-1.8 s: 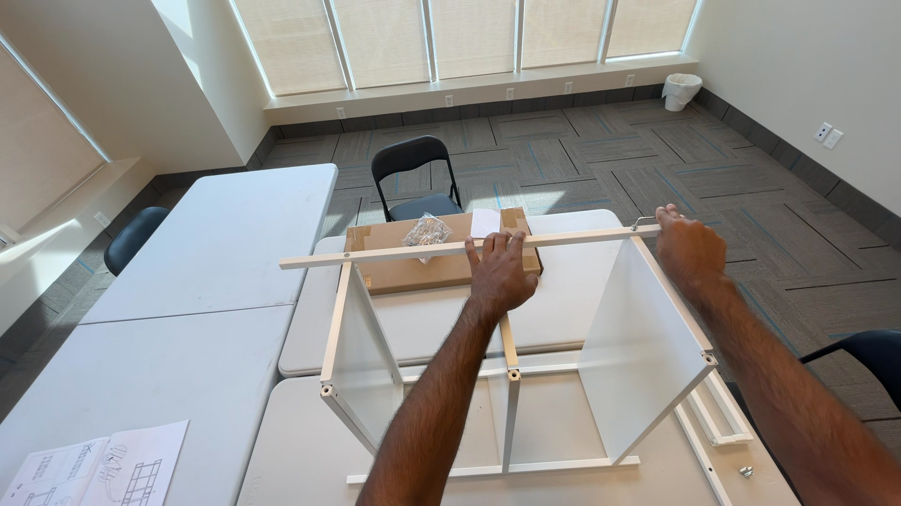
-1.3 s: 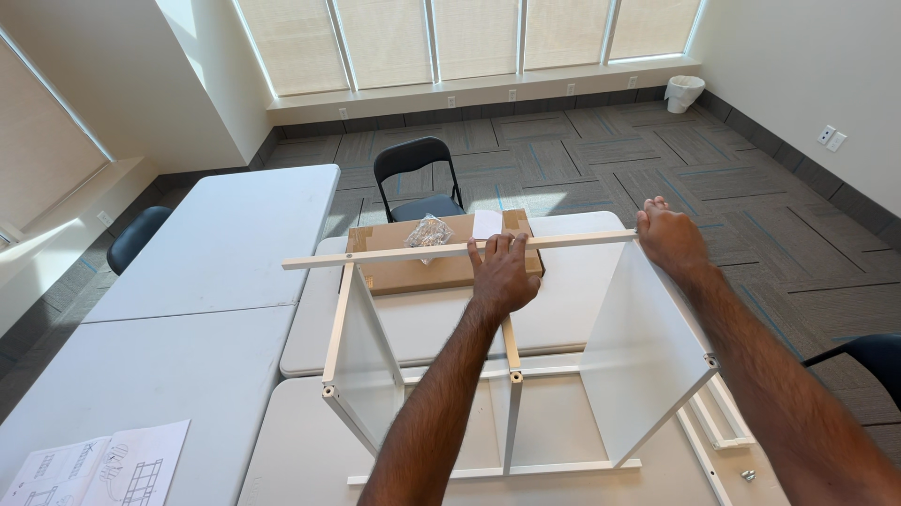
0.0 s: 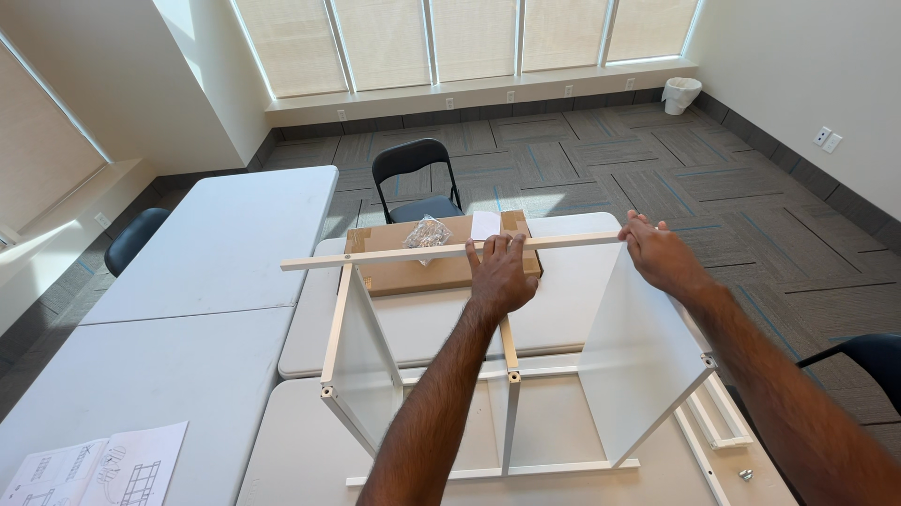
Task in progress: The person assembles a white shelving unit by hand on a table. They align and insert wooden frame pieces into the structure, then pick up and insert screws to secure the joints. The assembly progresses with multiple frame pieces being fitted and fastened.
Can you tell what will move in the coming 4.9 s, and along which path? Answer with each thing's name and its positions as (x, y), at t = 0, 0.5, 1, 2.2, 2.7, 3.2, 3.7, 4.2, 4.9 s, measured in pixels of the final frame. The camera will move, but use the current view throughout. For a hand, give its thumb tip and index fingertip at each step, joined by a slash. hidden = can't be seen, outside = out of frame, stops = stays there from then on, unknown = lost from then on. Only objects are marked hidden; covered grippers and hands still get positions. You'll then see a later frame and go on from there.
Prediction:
small metal Allen key: (628, 225) (635, 226) (635, 224) (627, 227) (629, 227) (630, 228) (632, 228) (634, 227) (763, 287)
right hand: (623, 236)/(624, 240) (649, 234)/(625, 213) (655, 223)/(641, 220) (630, 226)/(637, 228) (631, 227)/(633, 226) (633, 229)/(632, 230) (635, 228)/(635, 231) (638, 216)/(638, 222) (740, 284)/(734, 267)

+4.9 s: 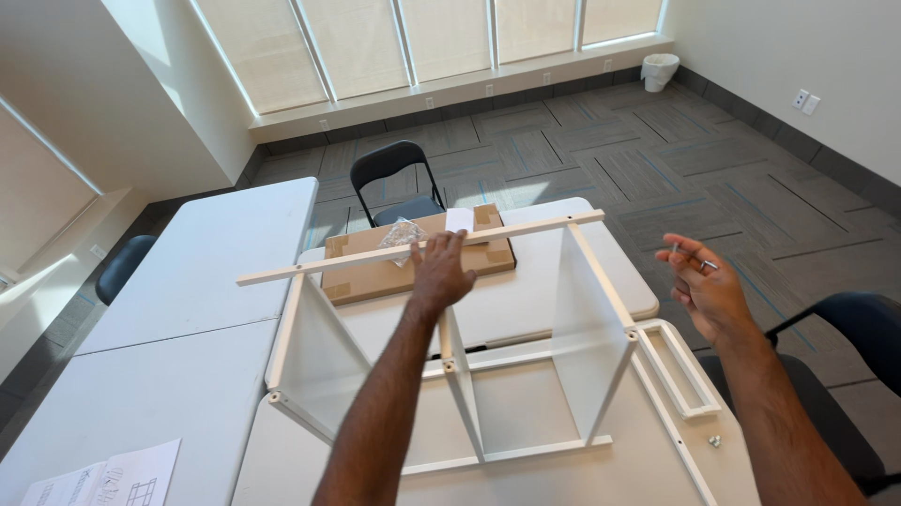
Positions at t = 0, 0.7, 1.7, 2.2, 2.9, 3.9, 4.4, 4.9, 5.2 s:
small metal Allen key: (693, 257) (755, 449) (651, 326) (562, 222) (436, 231) (427, 236) (429, 236) (430, 234) (438, 238)
left hand: (472, 272)/(465, 230) (462, 278)/(458, 233) (456, 273)/(450, 232) (401, 250)/(392, 231) (345, 280)/(333, 253) (342, 282)/(331, 254) stops
right hand: (671, 257)/(666, 240) (739, 446)/(740, 441) (751, 440)/(756, 438) (565, 229)/(561, 223) (436, 232)/(437, 228) (430, 238)/(432, 239) (430, 236)/(432, 237) (433, 233)/(432, 240) (430, 223)/(437, 238)

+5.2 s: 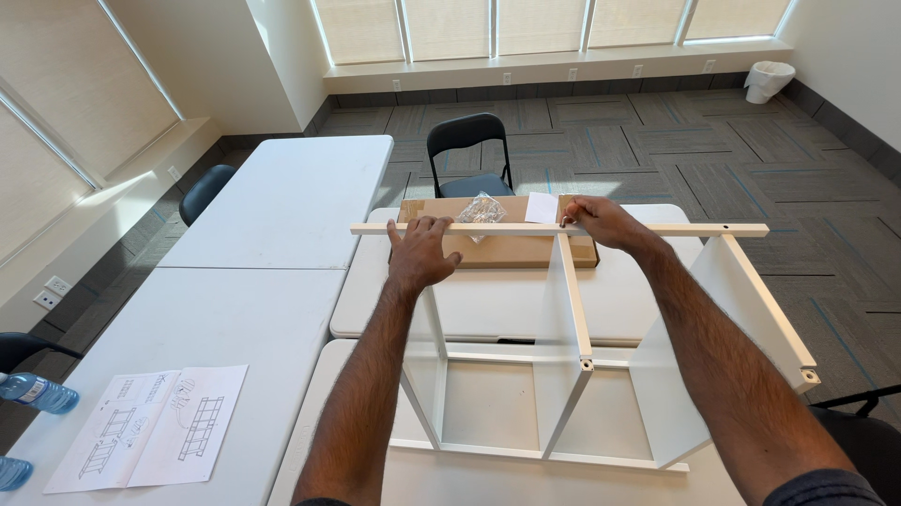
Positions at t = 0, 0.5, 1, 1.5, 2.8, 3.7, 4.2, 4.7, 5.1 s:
small metal Allen key: (566, 221) (560, 220) hidden hidden hidden (536, 220) (524, 219) (537, 218) (549, 218)
right hand: (562, 204)/(562, 221) (561, 190)/(569, 184) (549, 193)/(563, 178) (472, 199)/(499, 172) (484, 201)/(518, 189) (566, 205)/(590, 196) (531, 192)/(552, 179) (500, 220)/(529, 213) (554, 237)/(545, 205)

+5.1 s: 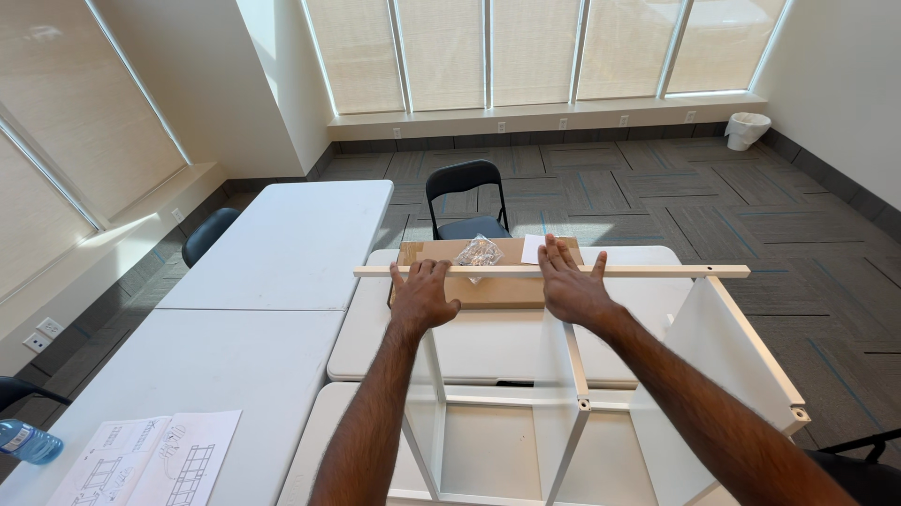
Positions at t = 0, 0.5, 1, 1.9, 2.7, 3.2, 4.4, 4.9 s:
small metal Allen key: (545, 262) (559, 261) (533, 263) hidden (530, 265) hidden (515, 259) (530, 264)
right hand: (550, 280)/(540, 251) (552, 238)/(576, 228) (512, 214)/(549, 216) (509, 293)/(529, 252) (509, 215)/(540, 210) (491, 296)/(499, 253) (517, 284)/(522, 239) (505, 207)/(521, 198)

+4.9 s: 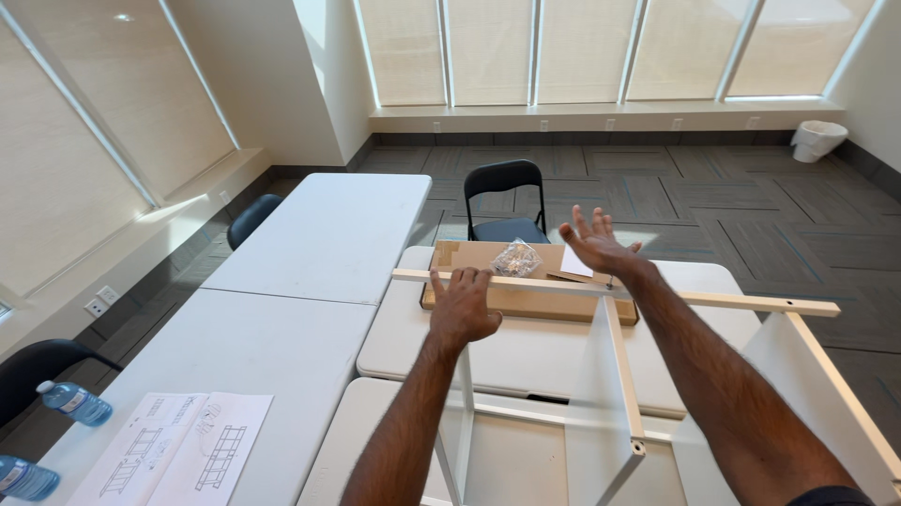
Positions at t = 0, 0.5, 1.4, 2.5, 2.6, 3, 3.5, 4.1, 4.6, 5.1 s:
small metal Allen key: (580, 280) (559, 276) (610, 272) (609, 283) (610, 282) (644, 276) (853, 368) outside outside outside
left hand: (500, 314)/(491, 275) (496, 313)/(488, 274) (497, 313)/(490, 275) (498, 313)/(491, 274) (498, 313)/(491, 274) (499, 313)/(493, 273) (498, 311)/(497, 266) outside outside outside
right hand: (558, 218)/(574, 208) (555, 301)/(564, 256) (620, 266)/(612, 269) (612, 287)/(608, 281) (612, 285)/(608, 278) (645, 280)/(651, 280) (850, 373)/(834, 355) outside outside outside

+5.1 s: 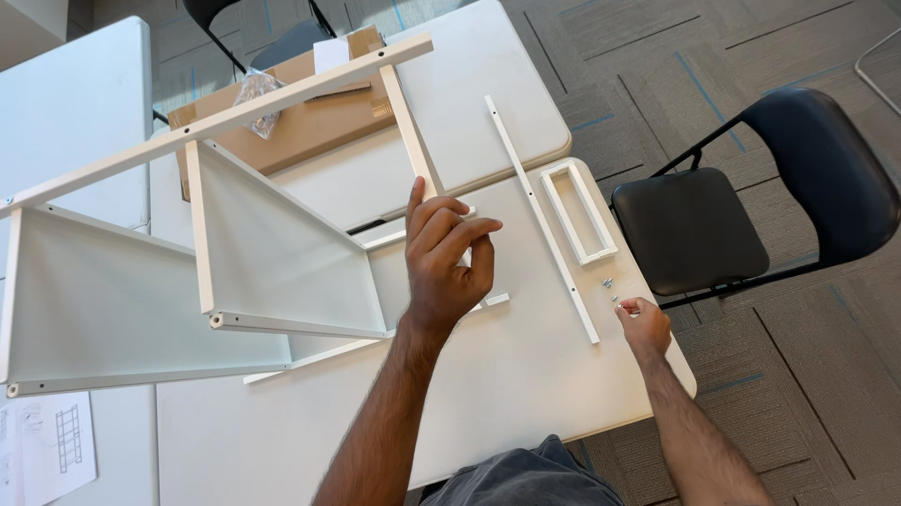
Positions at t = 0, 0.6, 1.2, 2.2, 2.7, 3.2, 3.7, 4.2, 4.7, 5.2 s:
small metal Allen key: (631, 311) (623, 304) (624, 302) (618, 303) (620, 302) (640, 271) (612, 222) (4, 221) (6, 170) (24, 174)
left hand: (473, 225)/(498, 226) (482, 230)/(506, 227) (484, 235)/(509, 229) (484, 236)/(509, 230) (484, 237)/(507, 232) (492, 237)/(509, 227) (225, 328)/(198, 286) (76, 214)/(14, 178) (50, 206)/(23, 178) (52, 202)/(37, 184)
right hand: (619, 310)/(620, 307) (613, 306)/(614, 303) (616, 306)/(616, 302) (610, 309)/(618, 301) (611, 308)/(620, 299) (649, 288)/(638, 262) (612, 219)/(625, 211) outside/(13, 212) outside/(15, 160) (20, 173)/(31, 170)

